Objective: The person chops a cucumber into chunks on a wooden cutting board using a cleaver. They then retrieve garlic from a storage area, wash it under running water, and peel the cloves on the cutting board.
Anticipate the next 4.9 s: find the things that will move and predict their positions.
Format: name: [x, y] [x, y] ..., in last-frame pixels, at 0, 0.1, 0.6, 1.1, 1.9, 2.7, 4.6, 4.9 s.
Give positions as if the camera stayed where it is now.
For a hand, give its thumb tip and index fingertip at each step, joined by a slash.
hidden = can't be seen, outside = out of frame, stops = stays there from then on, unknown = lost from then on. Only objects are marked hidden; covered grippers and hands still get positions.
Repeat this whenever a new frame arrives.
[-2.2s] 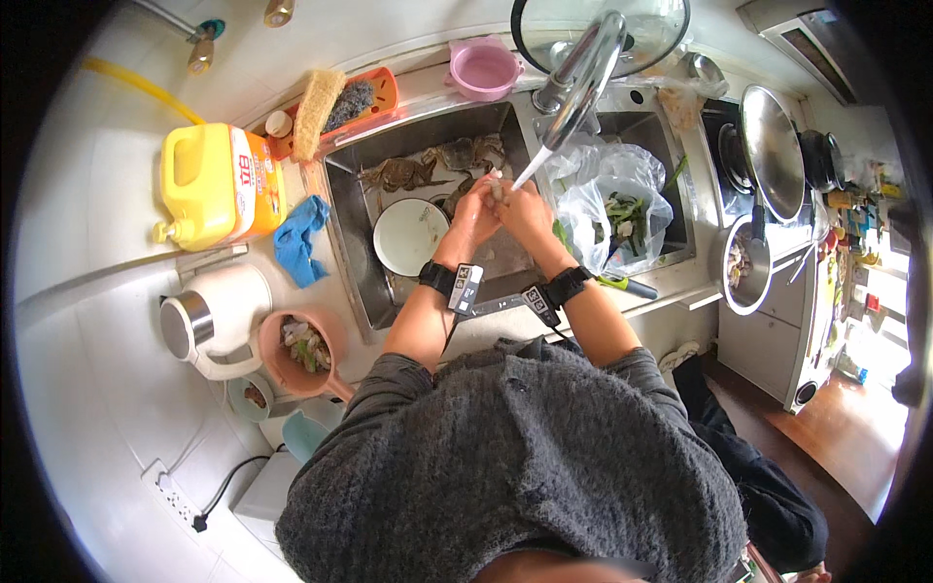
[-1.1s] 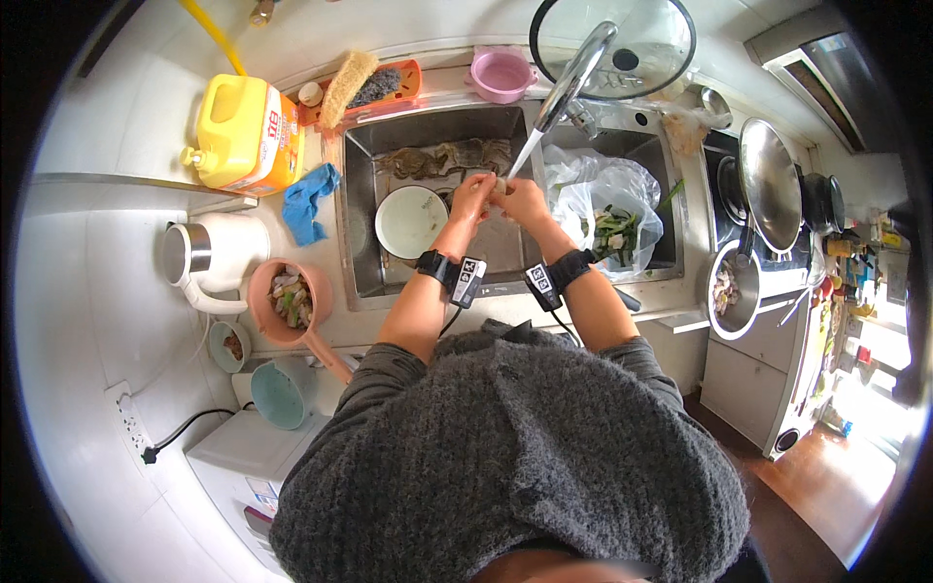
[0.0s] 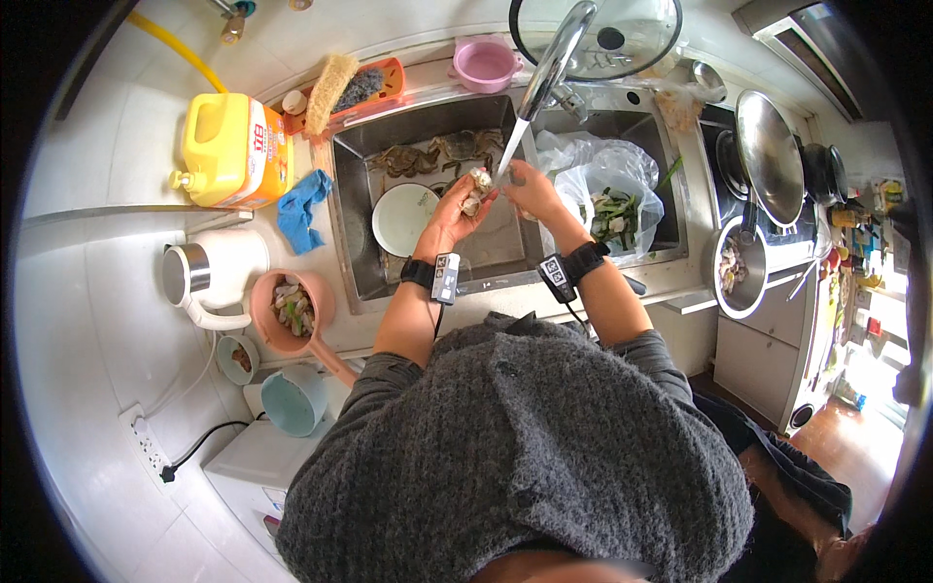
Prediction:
garlic cloves: [477, 191] [476, 188] [483, 187] [490, 189] [461, 210] [444, 193] hidden [412, 194]
left hand: [469, 176]/[483, 171] [469, 171]/[481, 167] [476, 171]/[486, 168] [487, 174]/[495, 173] [452, 185]/[470, 186] [433, 175]/[449, 175] [459, 215]/[447, 212] [416, 191]/[415, 195]
right hand: [503, 182]/[502, 174] [492, 188]/[492, 178] [498, 175]/[499, 173] [499, 179]/[501, 180] [507, 154]/[498, 159] [498, 163]/[491, 162] [556, 110]/[563, 101] [570, 156]/[546, 144]

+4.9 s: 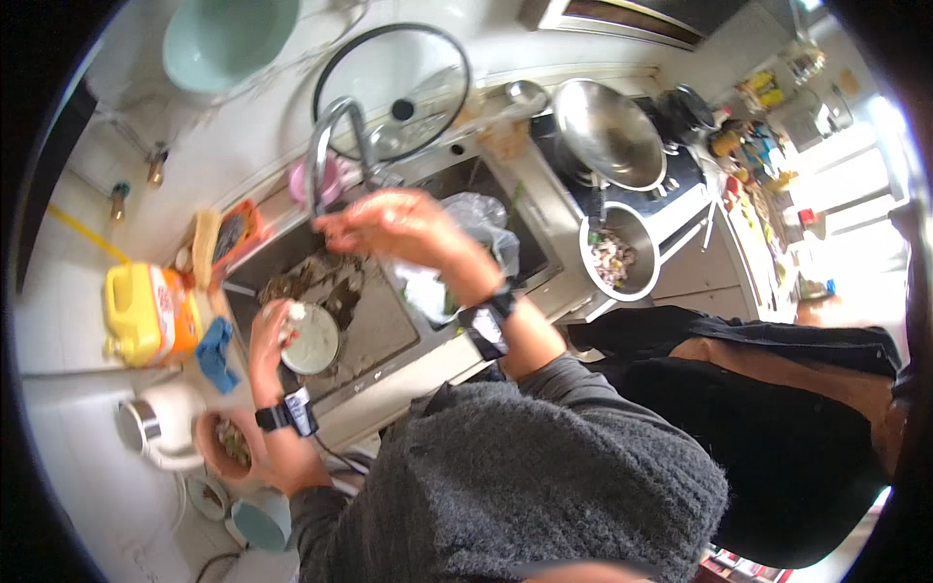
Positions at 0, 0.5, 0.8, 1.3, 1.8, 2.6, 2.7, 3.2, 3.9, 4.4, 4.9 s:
garlic cloves: [293, 316] [305, 335] [311, 344] [301, 324] [221, 221] [799, 206] [808, 230] [805, 259] [812, 249] [812, 249] [803, 258]
cleaver with wooden handle: hidden hidden hidden hidden [766, 277] [766, 277] [766, 277] [766, 277] [770, 276] [793, 317] [780, 310]
left hand: [295, 313]/[299, 316] [313, 347]/[310, 353] [310, 331]/[307, 340] [282, 306]/[286, 308] [210, 208]/[224, 188] [787, 192]/[782, 194] [781, 220]/[777, 221] [754, 288]/[759, 276] [755, 278]/[765, 268] [765, 297]/[767, 297] [754, 268]/[756, 266]
right hand: [368, 244]/[352, 240] [357, 327]/[350, 311] [374, 331]/[377, 321] [465, 291]/[460, 274] [769, 292]/[771, 279] [832, 373]/[830, 371] [842, 354]/[839, 353] [796, 260]/[792, 259] [769, 307]/[773, 304] [778, 334]/[780, 340] [766, 333]/[766, 335]

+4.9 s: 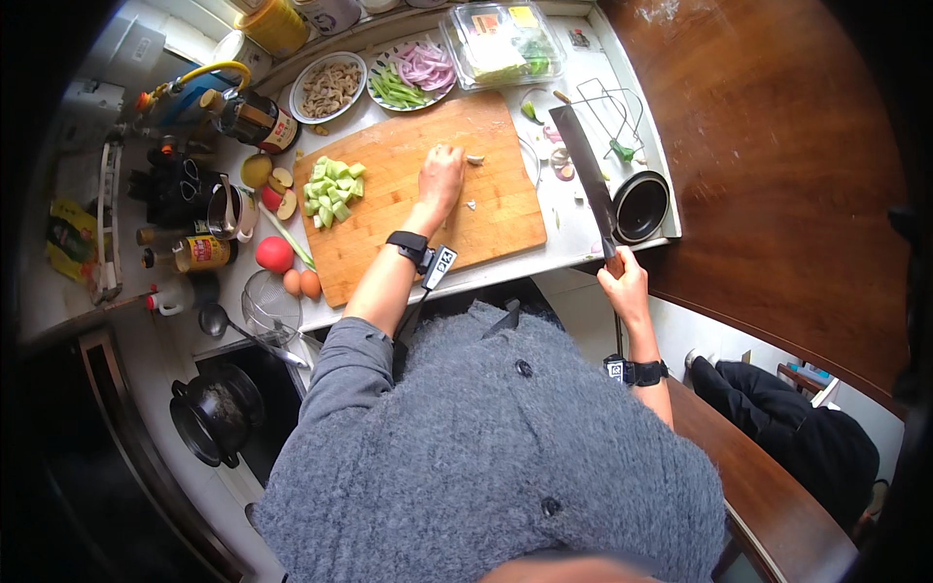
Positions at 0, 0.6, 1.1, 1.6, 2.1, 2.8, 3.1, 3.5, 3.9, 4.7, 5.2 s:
garlic cloves: [458, 157] [485, 182] [464, 187] [463, 188] [462, 189] [456, 187] [452, 187] [454, 187] [462, 188] stops
cleaver with wooden handle: [588, 172] [512, 143] stops
left hand: [464, 164]/[462, 154] [479, 196]/[488, 188] [471, 197]/[475, 188] [489, 204]/[483, 193] [493, 212]/[491, 200] [493, 209]/[497, 215] [494, 214]/[496, 216] [473, 211]/[474, 209] [474, 211]/[457, 192] [485, 202]/[504, 197] [552, 225]/[551, 196]
right hand: [603, 269]/[610, 259] [536, 190]/[547, 176] [483, 198]/[485, 207] [493, 199]/[488, 205] [490, 201]/[486, 200] [489, 194]/[485, 196] [486, 195]/[486, 192] [481, 192]/[481, 176] [516, 192]/[509, 181] [526, 184]/[529, 183] [589, 161]/[603, 136]

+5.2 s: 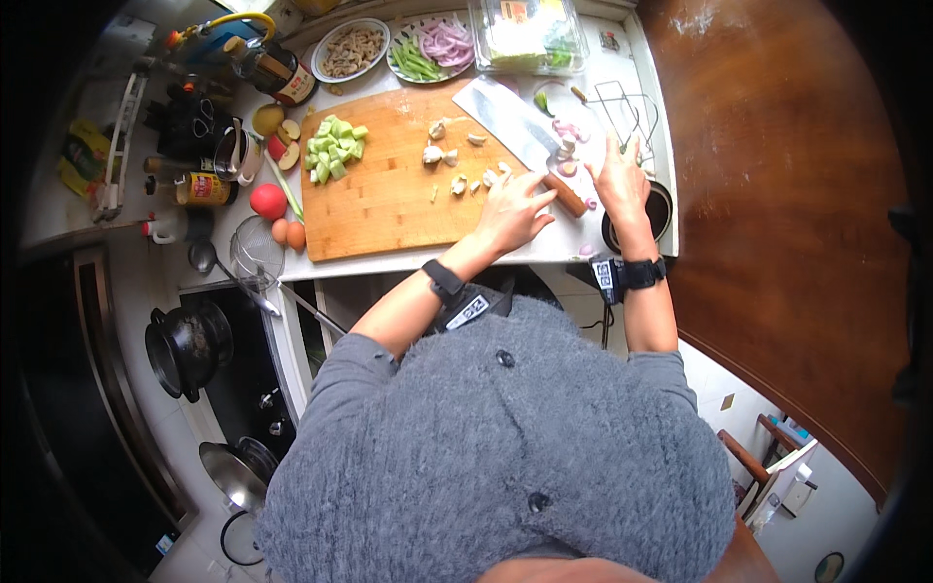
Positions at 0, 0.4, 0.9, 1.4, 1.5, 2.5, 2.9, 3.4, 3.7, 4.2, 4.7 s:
cleaver with wooden handle: [513, 128] [511, 128] [548, 153] [557, 182] [566, 186] [533, 198] [531, 201] [527, 202] [563, 189] [559, 200] [545, 198]
left hand: [543, 218]/[547, 188] [470, 193]/[472, 186] [460, 187]/[462, 179] [451, 189]/[451, 185] [460, 193]/[461, 189] [438, 174]/[446, 150] [445, 171]/[451, 165] [429, 153]/[426, 142] [433, 185]/[437, 176] [503, 185]/[508, 157] [450, 162]/[454, 151]
right hand: [594, 161]/[613, 139] [560, 193]/[571, 174] [557, 238]/[574, 234] [553, 257]/[569, 256] [562, 259]/[579, 257] [543, 269]/[559, 262] [546, 266]/[562, 265] [546, 267]/[564, 267] [568, 263]/[582, 260] [563, 273]/[577, 273] [550, 269]/[564, 270]

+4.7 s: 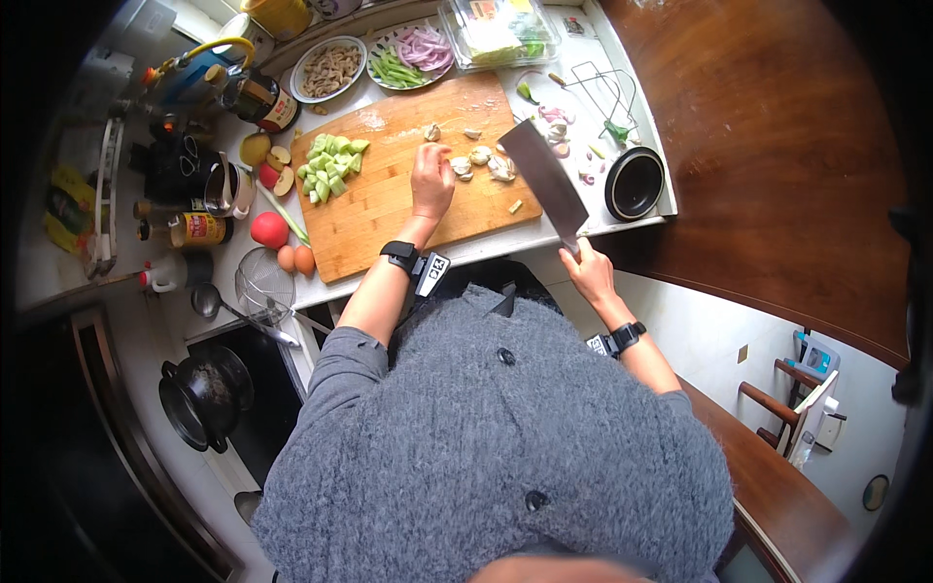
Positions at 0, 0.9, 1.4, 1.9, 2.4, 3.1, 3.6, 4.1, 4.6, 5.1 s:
cleaver with wooden handle: [547, 181] [579, 192] [569, 196] [536, 206] [543, 188] [555, 121] stops
left hand: [448, 162]/[450, 150] [470, 149]/[467, 142] [508, 176]/[510, 172] [446, 164]/[453, 155] [449, 176]/[453, 169] [505, 196]/[499, 188] [510, 186]/[515, 173] [520, 189]/[525, 170] [466, 205]/[476, 197] [494, 173]/[491, 160]
right hand: [561, 249]/[574, 248] [581, 265]/[592, 268] [575, 267]/[586, 269] [552, 269]/[569, 266] [561, 249]/[578, 246] [520, 194]/[524, 182] [524, 189]/[526, 190] [530, 188]/[530, 180] [543, 175]/[543, 166] [497, 163]/[496, 160]

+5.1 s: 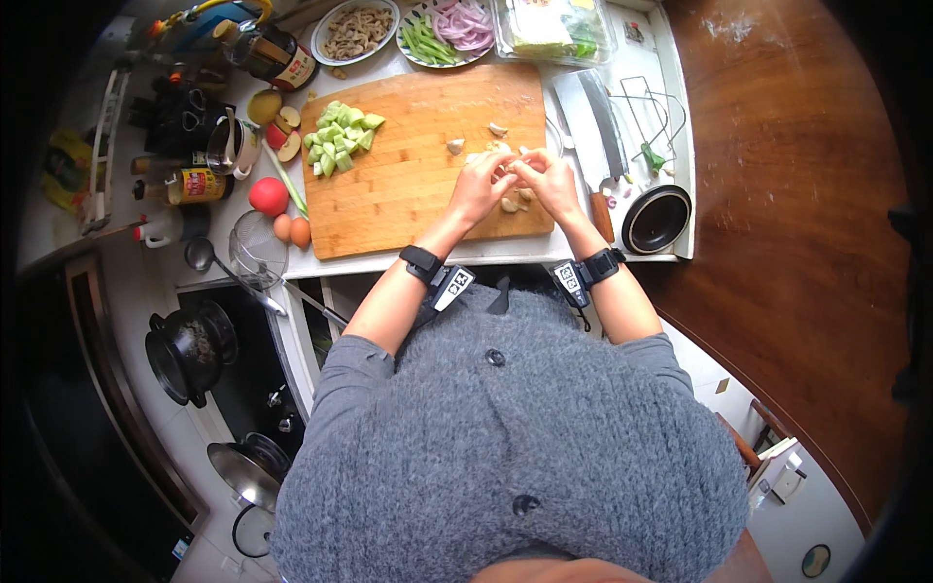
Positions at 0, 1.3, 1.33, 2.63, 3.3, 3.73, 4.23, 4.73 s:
garlic cloves: [504, 169] [482, 164] [482, 162] [498, 162] stops
left hand: [513, 175]/[513, 161] [479, 165]/[472, 152] [479, 165]/[474, 152] [491, 157]/[486, 150] [501, 160]/[509, 160] [533, 172]/[533, 182] [536, 158]/[530, 178] [534, 159]/[542, 157]
right hand: [518, 165]/[519, 161] [490, 164]/[493, 157] [487, 164]/[490, 156] [505, 151]/[501, 157] [514, 166]/[517, 168] [548, 183]/[552, 183] [551, 174]/[553, 170] [555, 171]/[549, 170]

